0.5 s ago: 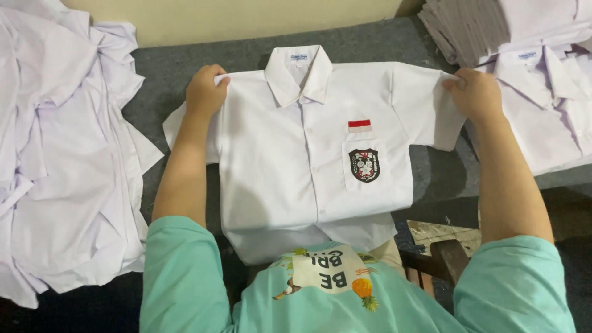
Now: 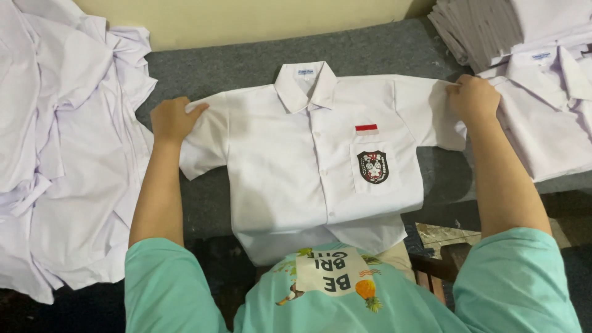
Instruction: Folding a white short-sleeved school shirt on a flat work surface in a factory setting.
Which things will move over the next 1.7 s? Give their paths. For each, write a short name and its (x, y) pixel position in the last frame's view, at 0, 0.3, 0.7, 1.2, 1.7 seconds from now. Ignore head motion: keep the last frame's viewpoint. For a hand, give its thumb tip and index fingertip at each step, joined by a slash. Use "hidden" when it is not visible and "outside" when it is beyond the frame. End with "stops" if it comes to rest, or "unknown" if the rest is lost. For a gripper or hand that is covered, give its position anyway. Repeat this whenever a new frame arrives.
white short-sleeved school shirt with badge: (318, 162) (313, 143) (310, 152) stops
left hand: (207, 103)/(186, 118) (187, 79)/(169, 94) (287, 141)/(271, 119) (268, 181)/(252, 157) (321, 176)/(322, 154)
right hand: (455, 88)/(457, 89) (461, 59)/(466, 65) (358, 118)/(362, 88) (356, 160)/(365, 139) (321, 196)/(319, 173)

